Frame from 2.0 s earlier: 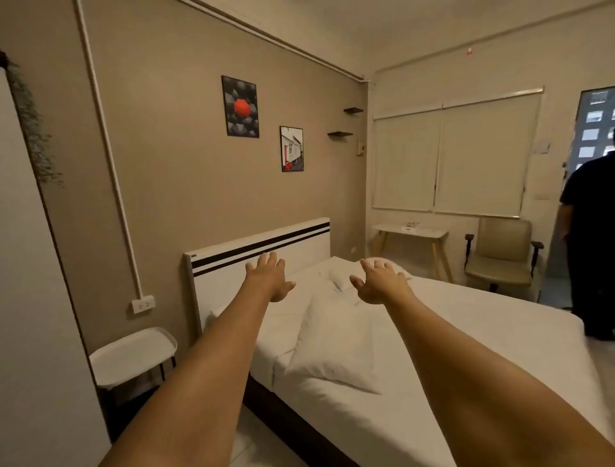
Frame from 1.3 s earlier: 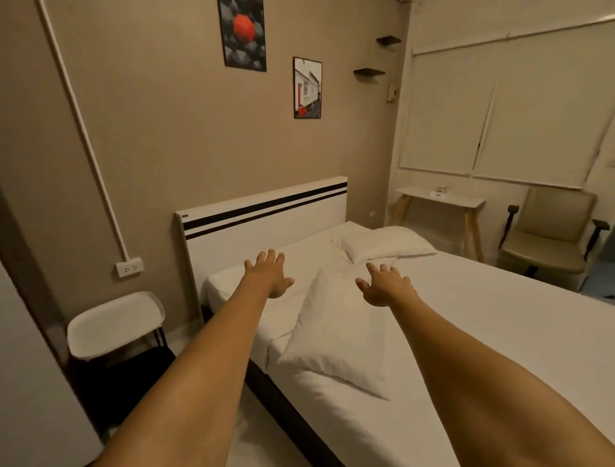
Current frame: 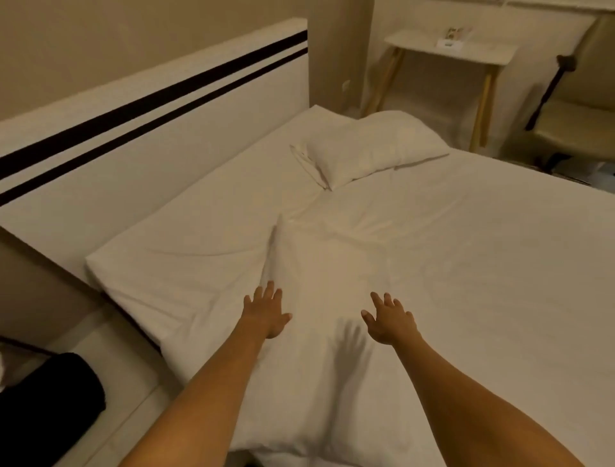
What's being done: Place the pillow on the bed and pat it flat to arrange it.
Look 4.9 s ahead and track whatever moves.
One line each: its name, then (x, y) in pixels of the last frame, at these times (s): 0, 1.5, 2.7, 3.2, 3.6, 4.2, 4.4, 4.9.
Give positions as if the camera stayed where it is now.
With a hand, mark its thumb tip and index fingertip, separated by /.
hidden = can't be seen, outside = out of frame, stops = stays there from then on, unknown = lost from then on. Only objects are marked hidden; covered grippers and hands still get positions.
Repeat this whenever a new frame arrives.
white pillow: (329, 337) (323, 332) (201, 317) (144, 304) (172, 256) (197, 222) (208, 222) (219, 228)
left hand: (290, 310)/(278, 284) (312, 311)/(293, 276) (141, 268)/(128, 226) (73, 250)/(72, 217) (120, 204)/(120, 181) (160, 172)/(166, 159) (173, 175)/(179, 162) (187, 191)/(192, 177)
right hand: (364, 309)/(374, 290) (340, 306)/(355, 285) (190, 258)/(218, 226) (117, 247)/(150, 223) (152, 205)/(179, 193) (185, 184)/(206, 173) (193, 188)/(214, 179) (205, 203)/(224, 195)

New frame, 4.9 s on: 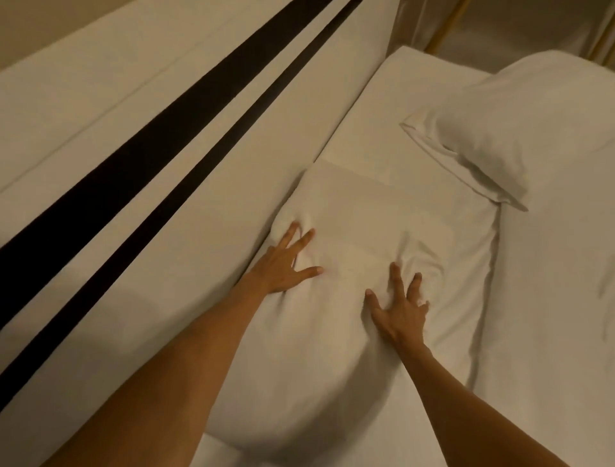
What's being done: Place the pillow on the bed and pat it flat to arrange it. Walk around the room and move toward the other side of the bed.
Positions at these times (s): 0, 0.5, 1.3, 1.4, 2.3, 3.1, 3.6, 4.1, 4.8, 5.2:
left hand: (322, 269)/(311, 229) (340, 217)/(329, 190) (328, 202)/(321, 184) (343, 212)/(340, 190) (324, 316)/(314, 276) (258, 358)/(238, 311) (268, 397)/(263, 352) (270, 369)/(255, 322) unknown
right hand: (367, 290)/(394, 264) (403, 248)/(423, 231) (438, 247)/(453, 234) (420, 244)/(435, 227) (374, 329)/(391, 303) (378, 401)/(406, 379) (355, 427)/(365, 388) (414, 389)/(427, 353) unknown

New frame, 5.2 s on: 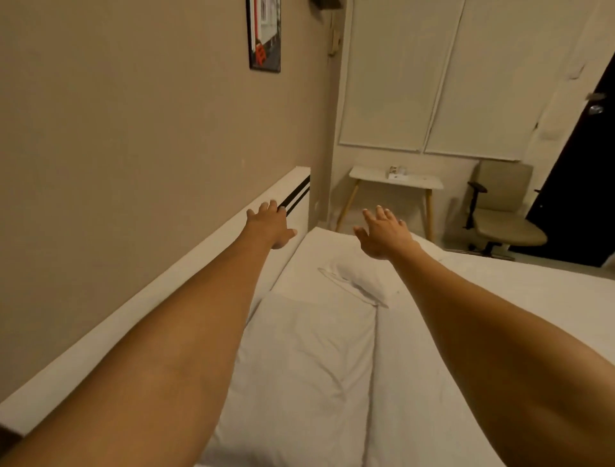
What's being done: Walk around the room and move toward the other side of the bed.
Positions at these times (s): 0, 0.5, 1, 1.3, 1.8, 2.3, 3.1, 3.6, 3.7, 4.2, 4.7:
left hand: (294, 229)/(280, 204) (410, 259)/(396, 226) outside outside unknown
right hand: (355, 226)/(365, 206) (493, 268)/(512, 246) outside unknown

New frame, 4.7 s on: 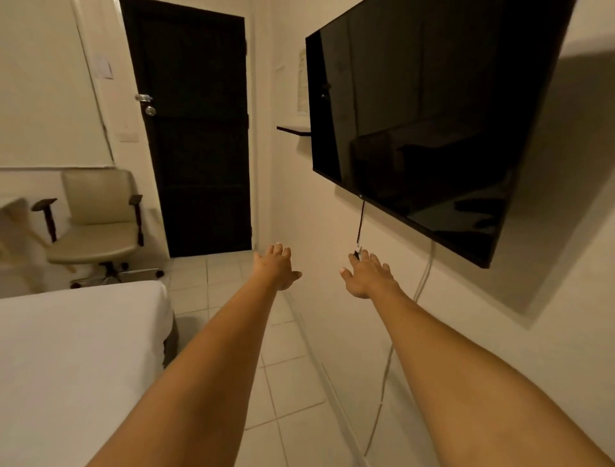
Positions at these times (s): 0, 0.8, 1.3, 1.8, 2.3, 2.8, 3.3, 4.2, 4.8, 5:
left hand: (300, 271)/(287, 244) (245, 202)/(237, 187) (225, 188)/(215, 176) (194, 169)/(185, 159) (171, 162)/(161, 154) (139, 164)/(125, 158) (94, 159)/(78, 153) (16, 173)/outside outside outside
right hand: (342, 268)/(352, 253) (272, 196)/(278, 190) (245, 183)/(249, 178) (214, 165)/(218, 161) (190, 157)/(192, 153) (156, 155)/(155, 152) (112, 153)/(110, 150) (27, 159)/(16, 158) outside outside

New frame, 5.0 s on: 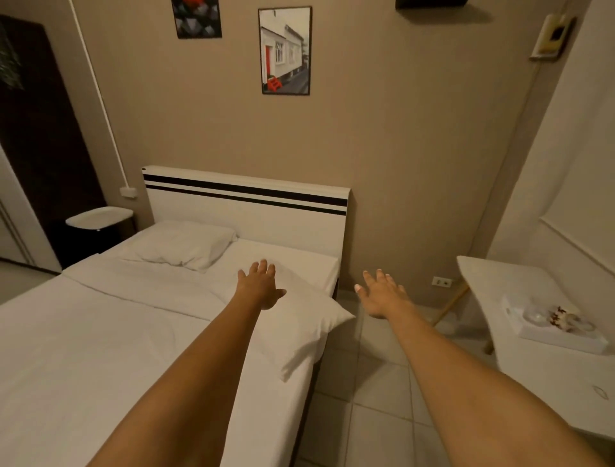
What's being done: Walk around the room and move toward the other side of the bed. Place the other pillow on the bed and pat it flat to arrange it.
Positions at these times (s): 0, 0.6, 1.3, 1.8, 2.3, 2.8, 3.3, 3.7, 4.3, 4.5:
white pillow: (288, 318) (288, 318) (288, 318) (288, 318) (288, 318) (282, 307) (283, 306) (284, 303) (293, 266) (292, 253)
left hand: (284, 288)/(270, 260) (289, 239)/(274, 224) (261, 249)/(248, 241) (263, 285)/(250, 282) (262, 301)/(249, 299) (261, 298)/(241, 296) (271, 299)/(255, 293) (271, 295)/(254, 291) (280, 258)/(263, 253) (279, 246)/(263, 241)
right hand: (357, 285)/(367, 270) (336, 235)/(339, 226) (296, 239)/(297, 235) (291, 271)/(291, 268) (289, 285)/(288, 280) (292, 283)/(291, 277) (286, 289)/(282, 279) (286, 286)/(283, 277) (291, 248)/(287, 240) (291, 238)/(287, 229)

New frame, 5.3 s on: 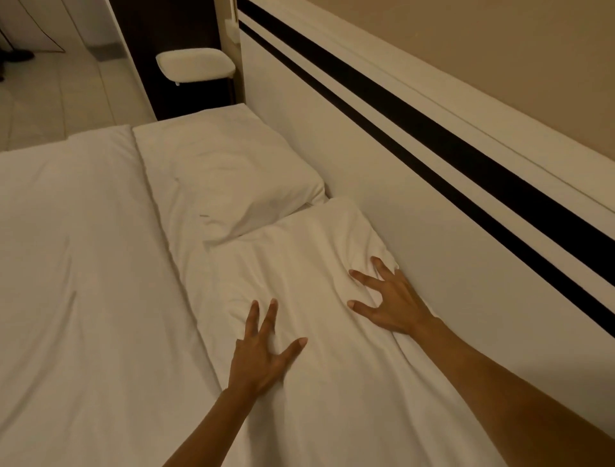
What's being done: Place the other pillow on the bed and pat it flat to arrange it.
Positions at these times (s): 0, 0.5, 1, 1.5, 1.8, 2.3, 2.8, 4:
white pillow: (332, 337) (335, 319) (332, 308) stops
left hand: (304, 338)/(273, 297) (325, 322)/(297, 291) (303, 289)/(274, 274) (289, 231)/(269, 217) (279, 259)/(263, 246) (318, 284)/(298, 269) (298, 305)/(275, 293) (368, 430)/(347, 394)
right hand: (348, 304)/(352, 269) (363, 281)/(367, 255) (358, 255)/(358, 234) (321, 210)/(319, 192) (328, 240)/(325, 225) (346, 265)/(343, 248) (389, 275)/(392, 257) (427, 380)/(426, 354)

